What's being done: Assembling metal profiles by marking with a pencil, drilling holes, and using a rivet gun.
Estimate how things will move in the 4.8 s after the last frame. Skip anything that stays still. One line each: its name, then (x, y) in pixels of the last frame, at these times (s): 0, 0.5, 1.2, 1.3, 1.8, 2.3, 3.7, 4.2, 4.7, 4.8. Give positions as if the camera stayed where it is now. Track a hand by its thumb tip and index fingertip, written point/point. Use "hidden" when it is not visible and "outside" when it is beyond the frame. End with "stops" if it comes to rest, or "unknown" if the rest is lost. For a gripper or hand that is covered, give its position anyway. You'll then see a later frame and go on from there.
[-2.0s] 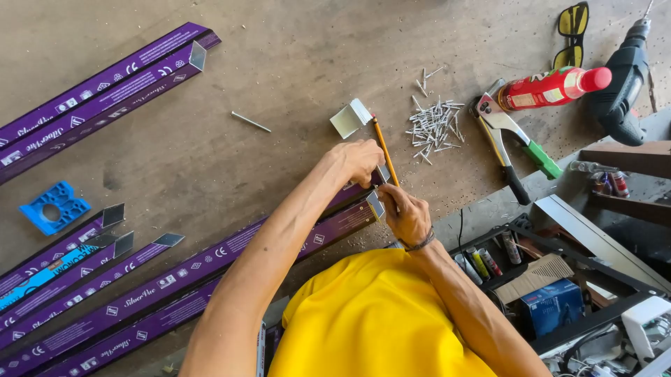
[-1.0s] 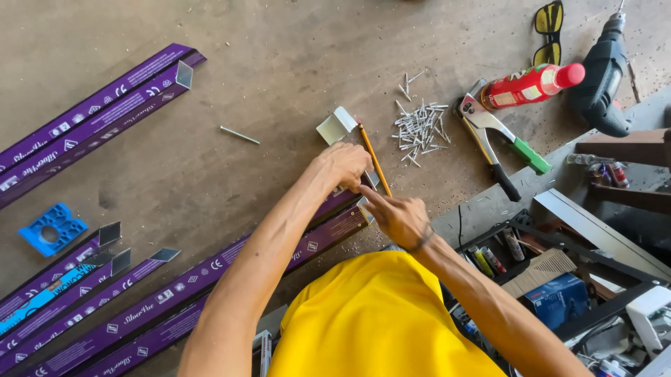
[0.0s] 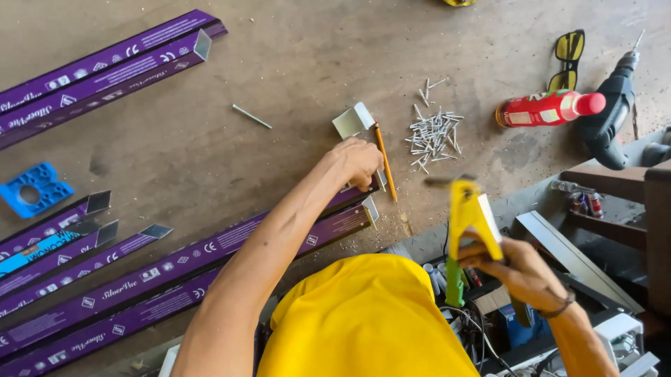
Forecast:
hand rivet gun with green and black grips: (470, 230) (422, 227) (420, 226) (422, 234) (417, 228) (406, 224) (409, 220) (405, 219) (411, 225) (415, 228)
long purple-wrapped metal profile: (178, 262) (187, 262) (195, 262) (195, 263) (196, 265) (192, 276) (194, 270) (191, 271) (185, 269) (185, 268)
left hand: (361, 186)/(376, 174) (358, 185)/(362, 181) (373, 186)/(378, 176) (371, 188)/(377, 177) (376, 186)/(383, 179) (369, 190)/(379, 179) (366, 190)/(380, 180) (365, 191)/(379, 179) (363, 189)/(373, 180) (364, 189)/(373, 178)
right hand: (477, 267)/(464, 235) (450, 265)/(424, 246) (445, 267)/(426, 244) (452, 273)/(431, 240) (441, 272)/(429, 235) (403, 239)/(412, 229) (436, 259)/(419, 246) (401, 236)/(412, 229) (425, 252)/(424, 238) (437, 270)/(422, 255)

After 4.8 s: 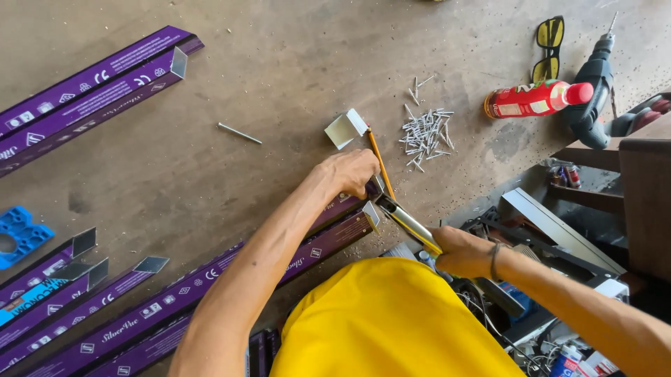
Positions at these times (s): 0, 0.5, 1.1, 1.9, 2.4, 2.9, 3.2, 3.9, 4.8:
hand rivet gun with green and black grips: (417, 231) (408, 227) (517, 254) (475, 230) (464, 233) (468, 222) (465, 200) (469, 197) (414, 217)
long purple-wrapped metal profile: (182, 293) (179, 287) (165, 287) (165, 287) (165, 287) (165, 287) (165, 287) (165, 287) (185, 289)
small silver blind rivet: hidden hidden (416, 84) (501, 213) (470, 215) (400, 131) (443, 148) (417, 116) hidden
left hand: (360, 194)/(367, 182) (360, 196)/(370, 177) (403, 95)/(407, 103) (495, 208)/(487, 208) (472, 216)/(462, 203) (450, 177)/(382, 123) (486, 227)/(447, 149) (463, 191)/(416, 106) (350, 195)/(373, 180)
right hand: (442, 270)/(425, 256) (401, 249)/(410, 230) (513, 279)/(514, 285) (486, 245)/(441, 250) (462, 248)/(429, 248) (444, 256)/(453, 274) (426, 224)/(428, 241) (427, 226)/(423, 230) (403, 236)/(415, 242)

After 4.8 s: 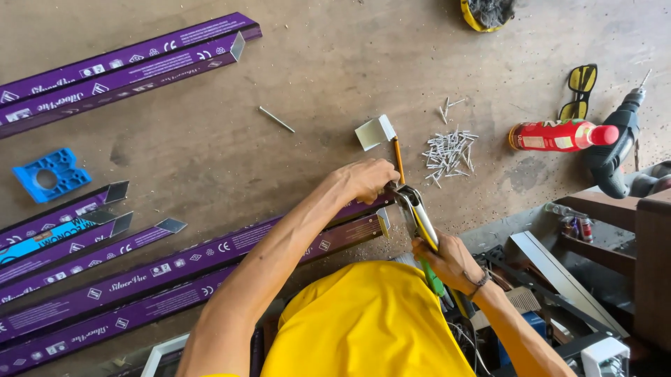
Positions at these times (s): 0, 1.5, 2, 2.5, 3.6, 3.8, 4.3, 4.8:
hand rivet gun with green and black grips: (425, 228) (418, 219) (427, 225) (416, 219) (419, 219) (428, 226) (521, 251) (514, 154)
long purple-wrapped metal profile: (191, 261) (200, 263) (197, 262) (197, 261) (196, 261) (192, 258) (199, 247) (199, 247)
long purple-wrapped metal profile: (194, 295) (194, 295) (194, 295) (194, 295) (194, 295) (194, 295) (222, 286) (237, 297)
left hand: (365, 199)/(390, 188) (371, 198)/(389, 190) (372, 198)/(389, 188) (370, 198)/(387, 188) (370, 200)/(386, 191) (372, 201)/(394, 188) (363, 250)/(371, 219) (373, 266)/(380, 224)
right hand: (412, 245)/(422, 252) (402, 238)/(421, 216) (447, 257)/(439, 247) (409, 241)/(422, 229) (415, 242)/(425, 228) (414, 245)/(429, 240) (527, 269)/(521, 268) (526, 177)/(544, 164)

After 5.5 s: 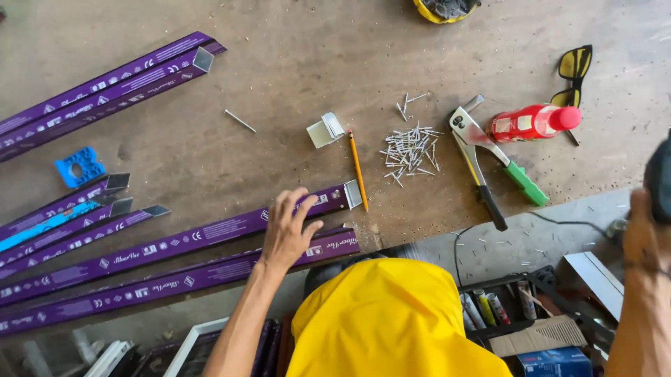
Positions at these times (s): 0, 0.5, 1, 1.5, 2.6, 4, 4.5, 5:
dark teal electric drill: (659, 180) (567, 329) (415, 342) (383, 320) (378, 316) (360, 310) (351, 305) (353, 300)
long purple-wrapped metal profile: (183, 240) (163, 248) (189, 233) stops
long purple-wrapped metal profile: (183, 282) (183, 282) (183, 282) (197, 272) stops
left hand: (319, 224)/(315, 200) (294, 216)/(298, 204) (325, 240)/(325, 214) (350, 245)/(346, 222) (348, 244)/(345, 222) (357, 262)/(349, 221) stops
right hand: (645, 197)/(646, 198) (555, 373)/(572, 318) outside/(424, 318) (357, 353)/(395, 295) (355, 353)/(387, 283) (313, 374)/(356, 273) (303, 370)/(340, 269) (329, 345)/(336, 265)

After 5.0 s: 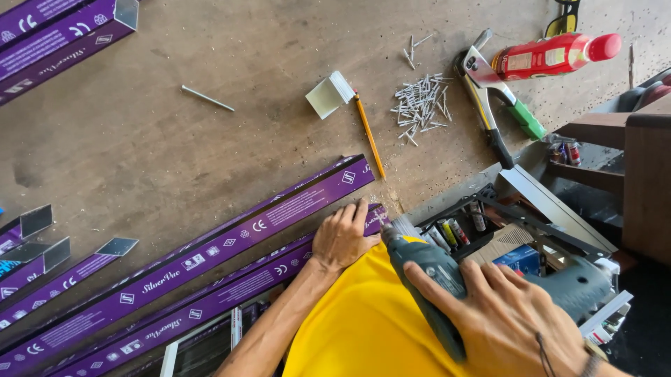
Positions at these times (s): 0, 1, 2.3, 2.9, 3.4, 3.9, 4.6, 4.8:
dark teal electric drill: (432, 288) (453, 308) (439, 303) (458, 299) (478, 303) (465, 304) (455, 304) (454, 304)
right hand: (431, 344)/(404, 257) (468, 356)/(455, 268) (431, 371)/(433, 266) (467, 370)/(449, 259) (470, 343)/(477, 262) (473, 346)/(465, 265) (455, 360)/(456, 265) (446, 366)/(453, 265)

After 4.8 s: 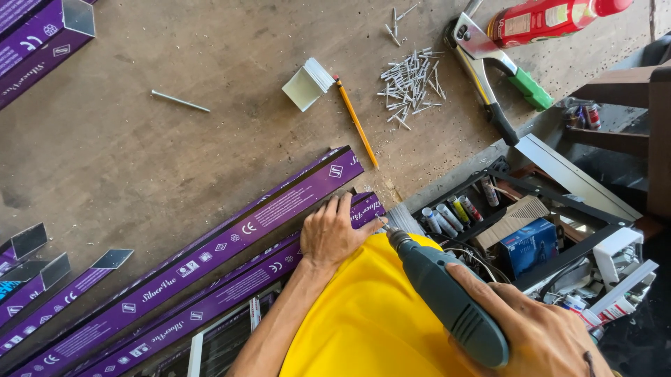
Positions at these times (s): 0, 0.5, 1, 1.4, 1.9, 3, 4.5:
dark teal electric drill: (451, 298) (441, 296) (470, 295) (456, 294) (455, 295) (443, 291) (440, 294)
right hand: (444, 363)/(449, 257) (437, 364)/(438, 252) (469, 337)/(464, 250) (459, 343)/(453, 251) (460, 345)/(453, 251) (449, 358)/(440, 246) (433, 372)/(426, 250)

